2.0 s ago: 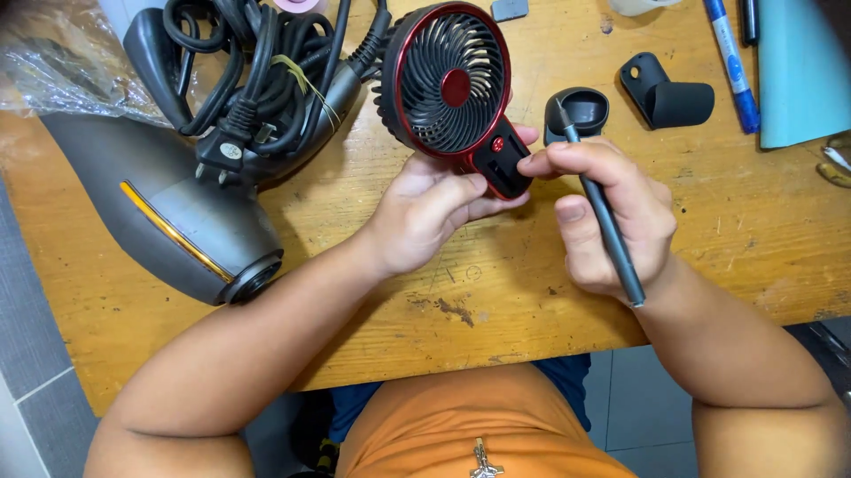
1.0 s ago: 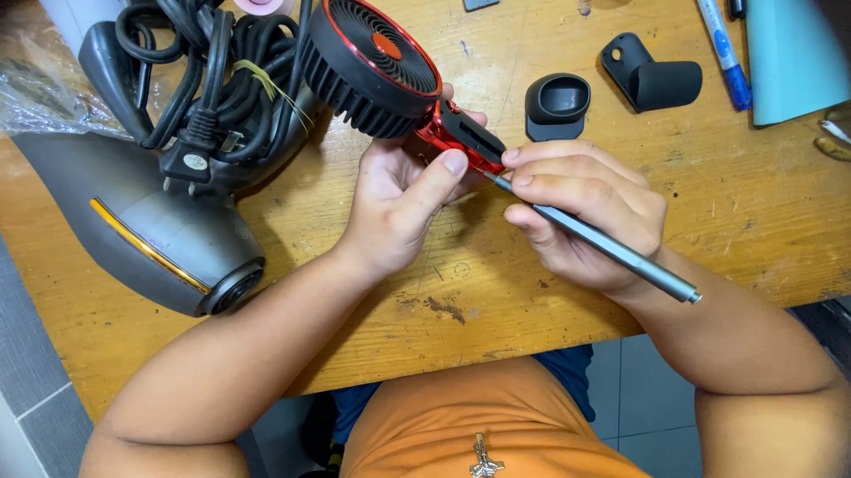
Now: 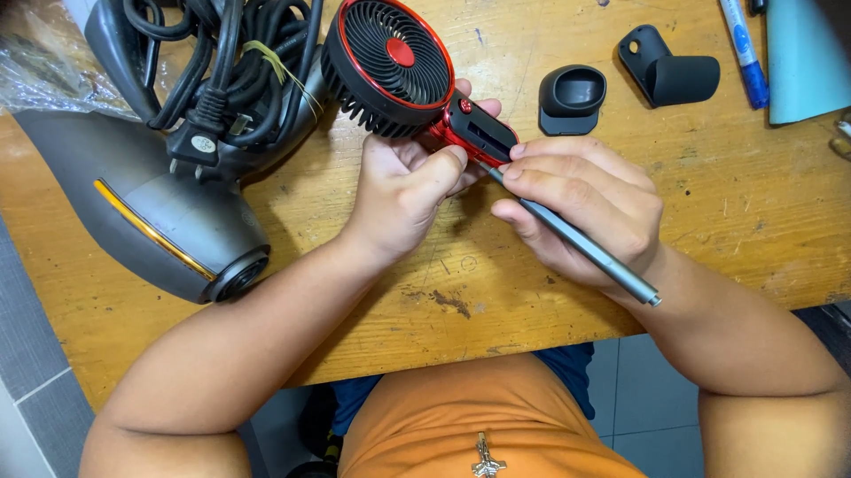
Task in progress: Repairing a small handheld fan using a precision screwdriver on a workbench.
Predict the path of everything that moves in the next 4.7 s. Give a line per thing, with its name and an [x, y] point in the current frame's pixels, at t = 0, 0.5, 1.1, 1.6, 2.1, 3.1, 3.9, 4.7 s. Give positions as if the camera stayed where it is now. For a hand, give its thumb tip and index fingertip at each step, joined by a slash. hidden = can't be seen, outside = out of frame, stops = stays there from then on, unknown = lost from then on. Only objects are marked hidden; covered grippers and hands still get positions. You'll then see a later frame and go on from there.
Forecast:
gray precision screwdriver: [572, 234] [562, 240] [547, 241] [536, 238] [542, 241] [548, 240] [559, 234] [589, 223]
left hand: [464, 146]/[469, 91] [460, 149]/[465, 90] [461, 146]/[466, 102] [462, 138]/[464, 102] [467, 143]/[478, 110] [464, 143]/[467, 106] [459, 133]/[462, 104] [464, 148]/[467, 112]
right hand: [496, 210]/[507, 178] [491, 207]/[502, 180] [483, 203]/[494, 184] [486, 196]/[490, 183] [487, 201]/[495, 185] [494, 197]/[501, 187] [498, 197]/[505, 186] [501, 205]/[516, 183]

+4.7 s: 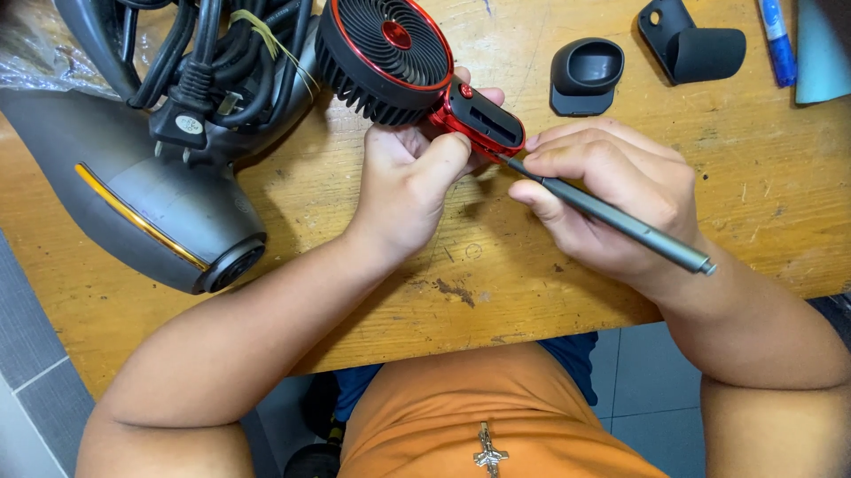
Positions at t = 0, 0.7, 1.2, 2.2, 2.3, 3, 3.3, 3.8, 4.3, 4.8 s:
red and black handheld fan: [410, 72] [410, 68] [424, 69] [451, 71] [449, 71] [458, 68] [467, 69] [474, 73] [478, 84] [485, 95]
gray precision screwdriver: [606, 212] [631, 237] [616, 263] [641, 275] [640, 278] [631, 275] [662, 277] [672, 275] [675, 280] [693, 278]
left hand: [472, 130]/[475, 91] [445, 124]/[471, 78] [444, 125]/[486, 81] [434, 139]/[505, 98] [433, 140]/[506, 100] [445, 144]/[512, 96] [441, 153]/[518, 103] [435, 163]/[523, 115] [432, 170]/[529, 129] [433, 181]/[526, 147]
right hand: [512, 192]/[527, 169] [540, 209]/[547, 184] [533, 224]/[541, 204] [570, 239]/[564, 223] [569, 240]/[565, 222] [552, 233]/[559, 214] [562, 241]/[565, 220] [569, 245]/[597, 233] [554, 255]/[572, 249] [570, 258]/[595, 245]

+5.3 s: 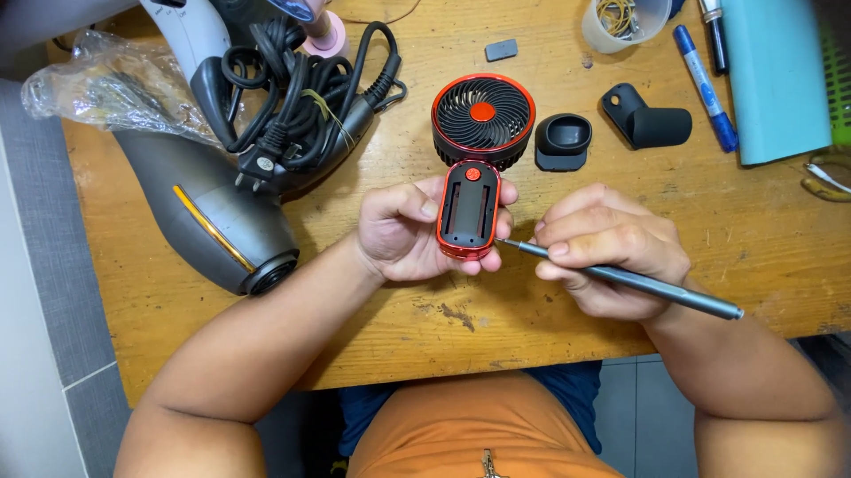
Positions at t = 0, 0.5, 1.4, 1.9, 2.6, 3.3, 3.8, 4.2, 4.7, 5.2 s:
red and black handheld fan: [477, 154] [477, 160] [481, 165] [489, 173] [488, 174] [485, 195] [498, 187] [473, 163] [492, 165] [493, 163]
gray precision screwdriver: [620, 276] [620, 282] [623, 271] [643, 264] [675, 216] [641, 240] [666, 209] [579, 201] [568, 200] [567, 204]
left hand: [435, 215]/[508, 197] [432, 224]/[505, 209] [431, 231]/[506, 221] [436, 240]/[514, 228] [438, 248]/[517, 237] [423, 263]/[498, 271] [457, 263]/[521, 245] [490, 228]/[507, 211] [492, 235]/[509, 204] [494, 236]/[510, 211]
right hand: [537, 267]/[554, 257] [539, 272]/[552, 263] [541, 256]/[556, 251] [542, 262]/[570, 238] [584, 212]/[596, 198] [579, 243]/[566, 228] [617, 214]/[596, 205] [510, 235]/[543, 172] [499, 229]/[539, 175] [496, 231]/[542, 180]

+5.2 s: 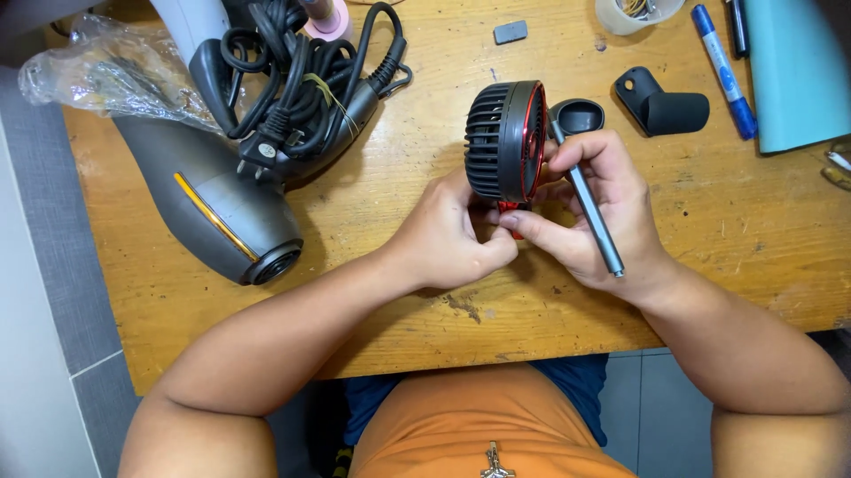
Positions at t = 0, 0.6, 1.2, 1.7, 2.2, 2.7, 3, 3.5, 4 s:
red and black handheld fan: [507, 153] [504, 157] [516, 135] [453, 104] [447, 104] stops
gray precision screwdriver: [584, 195] [584, 204] [603, 179] [619, 237] [586, 265] [596, 263] [604, 265] [604, 258] [606, 258]
left hand: [506, 228]/[523, 202] [504, 232]/[537, 198] [526, 229]/[534, 179] [472, 166]/[496, 146] [468, 162]/[501, 148] [474, 159]/[497, 141] [478, 160]/[503, 142] [477, 169]/[491, 112] [470, 190]/[498, 120]
right hand: [508, 223]/[557, 170] [505, 228]/[557, 179] [530, 209]/[571, 158] [573, 219]/[577, 201] [540, 250]/[552, 225] [540, 239]/[553, 216] [542, 243]/[559, 217] [546, 237]/[553, 212] [552, 236]/[557, 212]

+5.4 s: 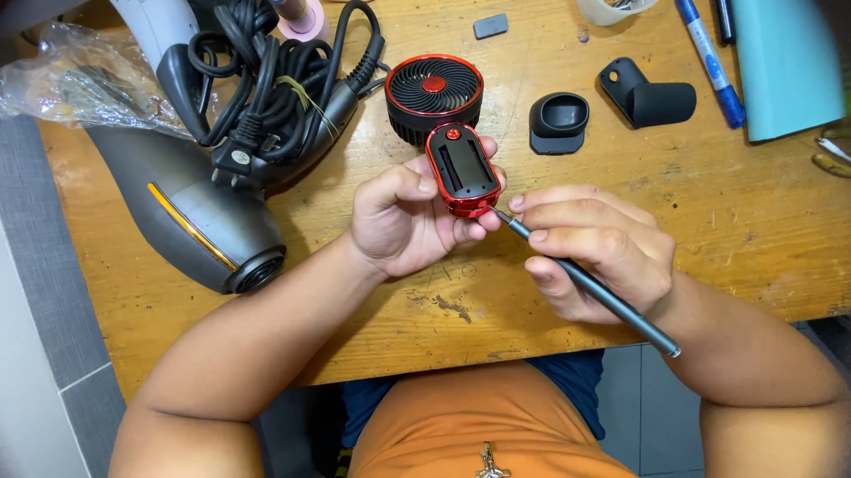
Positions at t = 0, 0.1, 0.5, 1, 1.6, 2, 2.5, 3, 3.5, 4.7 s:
red and black handheld fan: [444, 126] [443, 126] [443, 124] [424, 121] [427, 126] [428, 127] [419, 123] [411, 114] [452, 125] [469, 120]
gray precision screwdriver: [585, 280] [581, 279] [595, 273] [569, 258] [562, 264] [572, 262] [585, 265] [577, 251] [565, 244] [549, 250]
left hand: [433, 192]/[491, 149] [434, 191]/[490, 148] [440, 187]/[487, 147] [429, 181]/[473, 135] [430, 180]/[474, 138] [443, 181]/[478, 144] [456, 188]/[476, 144] [472, 187]/[477, 162] [476, 209]/[473, 180] [482, 205]/[466, 169]
right hand: [529, 263]/[535, 241] [526, 259]/[533, 238] [521, 254]/[531, 228] [513, 240]/[516, 217] [514, 244]/[507, 215] [519, 247]/[511, 223] [523, 243]/[521, 222] [515, 227]/[514, 214] [500, 239]/[497, 218] [497, 215]/[496, 202]

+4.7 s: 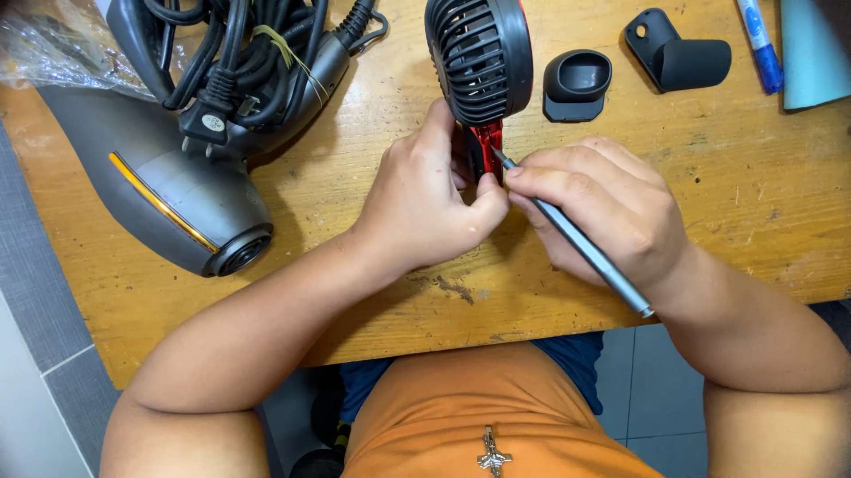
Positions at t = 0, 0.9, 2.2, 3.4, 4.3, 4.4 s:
red and black handheld fan: [481, 80] [477, 83] [458, 88] [397, 70] [394, 80] [396, 82]
gray precision screwdriver: [572, 232] [608, 202] [629, 144] [564, 238] stops
left hand: [494, 179]/[477, 138] [491, 181]/[489, 134] [489, 183]/[492, 159] [465, 137]/[466, 105] [469, 140]/[467, 127] [472, 144]/[474, 129]
right hand: [514, 191]/[513, 177] [520, 181]/[525, 162] [533, 160]/[536, 161] [498, 195]/[505, 177] stops

